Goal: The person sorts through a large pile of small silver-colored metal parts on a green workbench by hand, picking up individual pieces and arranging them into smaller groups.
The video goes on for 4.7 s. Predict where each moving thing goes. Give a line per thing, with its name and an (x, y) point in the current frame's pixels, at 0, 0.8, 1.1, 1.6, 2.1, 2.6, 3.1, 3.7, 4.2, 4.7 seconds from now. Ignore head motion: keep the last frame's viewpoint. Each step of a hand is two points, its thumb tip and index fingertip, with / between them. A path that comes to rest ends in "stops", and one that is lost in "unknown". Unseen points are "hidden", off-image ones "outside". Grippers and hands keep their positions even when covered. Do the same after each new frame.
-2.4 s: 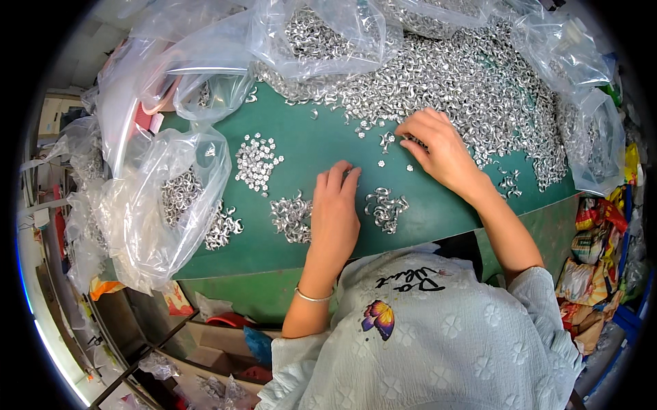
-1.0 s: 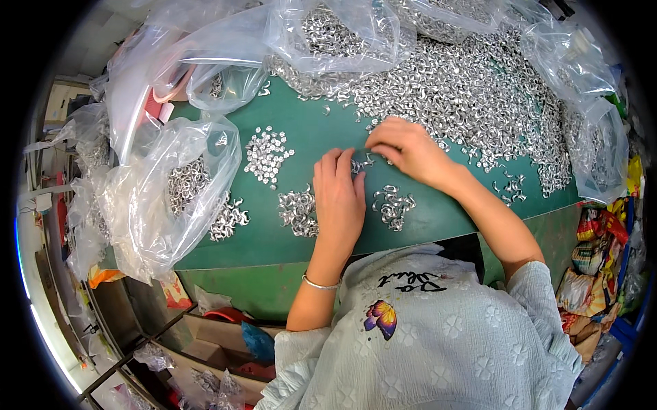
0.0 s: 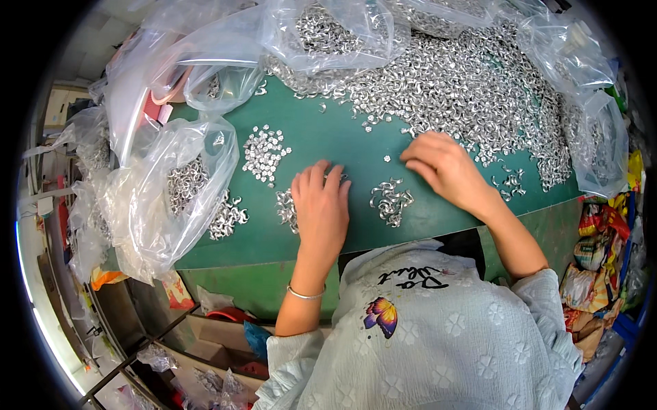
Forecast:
flower-shaped silver disc: (387, 158) (400, 163) (367, 158) hidden hidden hidden hidden hidden hidden hidden
curved silver metal piece: hidden hidden hidden hidden hidden hidden hidden (354, 135) (298, 153) (243, 201)
left hand: (345, 184)/(340, 169) (408, 224)/(397, 186) (393, 226)/(390, 200) (335, 212)/(334, 194) (351, 194)/(347, 172) (364, 191)/(371, 161) (369, 178)/(369, 155) (386, 184)/(396, 166) (324, 187)/(325, 172) (257, 217)/(245, 208)
right hand: (411, 171)/(406, 162) (426, 177)/(409, 159) (374, 164)/(366, 157) (324, 125)/(315, 118) (377, 158)/(371, 149) (420, 159)/(408, 140) (387, 167)/(382, 157) (356, 139)/(356, 131) (316, 136)/(308, 127) (303, 155)/(301, 148)

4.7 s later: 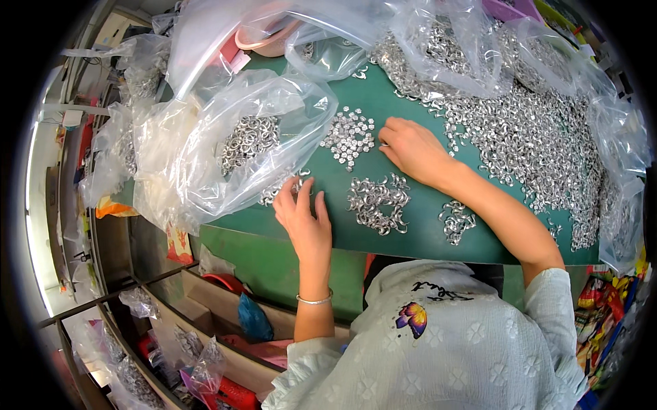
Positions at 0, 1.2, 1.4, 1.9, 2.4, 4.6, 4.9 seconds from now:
left hand: (317, 194)/(309, 181) (428, 160)/(437, 137) (428, 160)/(430, 150) (444, 195)/(450, 184) (459, 212)/(471, 197) (444, 179)/(443, 174) (441, 178)/(441, 174)
right hand: (383, 150)/(383, 142) (466, 163)/(461, 143) (482, 173)/(478, 160) (477, 178)/(475, 168) (480, 175)/(480, 172) (485, 165)/(486, 159) (483, 164)/(486, 162)

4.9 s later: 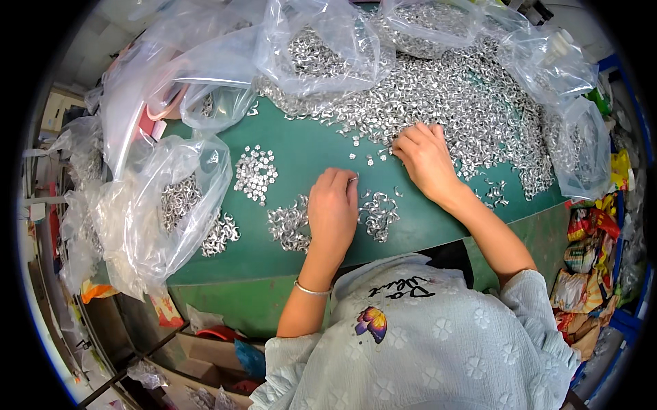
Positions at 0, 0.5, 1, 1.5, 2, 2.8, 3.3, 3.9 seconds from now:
curved silver metal piece: (354, 177) (360, 176) (363, 178) (357, 178) (344, 183) (442, 197) hidden hidden
curved silver metal piece: (397, 192) (397, 192) (385, 188) (392, 177) (384, 188) (476, 177) (469, 177) hidden
left hand: (354, 182)/(353, 179) (358, 180)/(357, 175) (362, 182)/(362, 177) (355, 181)/(355, 176) (337, 189)/(336, 183) (437, 201)/(440, 191) (437, 210)/(438, 184) (386, 199)/(388, 185)
right hand: (395, 152)/(397, 150) (391, 162)/(388, 157) (391, 188)/(387, 184) (394, 181)/(391, 173) (388, 190)/(385, 187) (469, 184)/(473, 172) (468, 185)/(468, 174) (412, 168)/(409, 162)

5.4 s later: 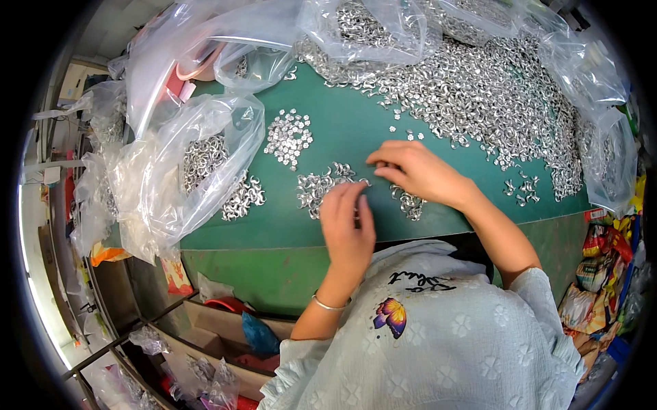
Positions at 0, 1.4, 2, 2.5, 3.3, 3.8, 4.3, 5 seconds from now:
curved silver metal piece: hidden hidden hidden hidden hidden hidden (410, 178) (410, 155)
right hand: (383, 173)/(376, 164) (421, 172)/(416, 158) (488, 194)/(482, 188) (480, 175)/(478, 175) (442, 190)/(437, 171) (417, 190)/(403, 168) (428, 182)/(419, 175) (445, 185)/(436, 177)

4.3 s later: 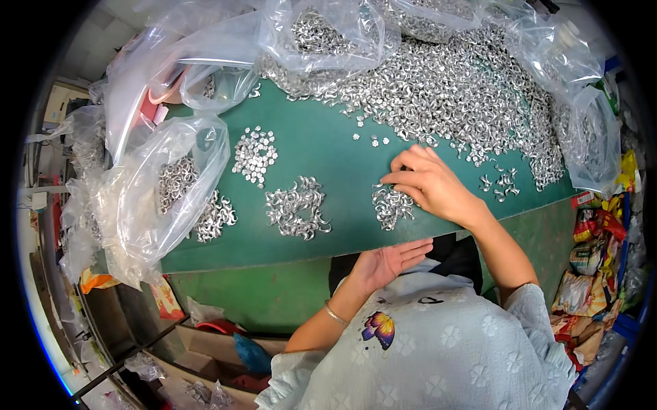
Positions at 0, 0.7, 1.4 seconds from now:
curved silver metal piece: (380, 184) (378, 161) (378, 161)
left hand: (390, 227)/(420, 229) (391, 226)/(417, 228) (388, 194)/(392, 183)
right hand: (400, 187)/(389, 180) (418, 188)/(407, 180) (414, 191)/(407, 183)

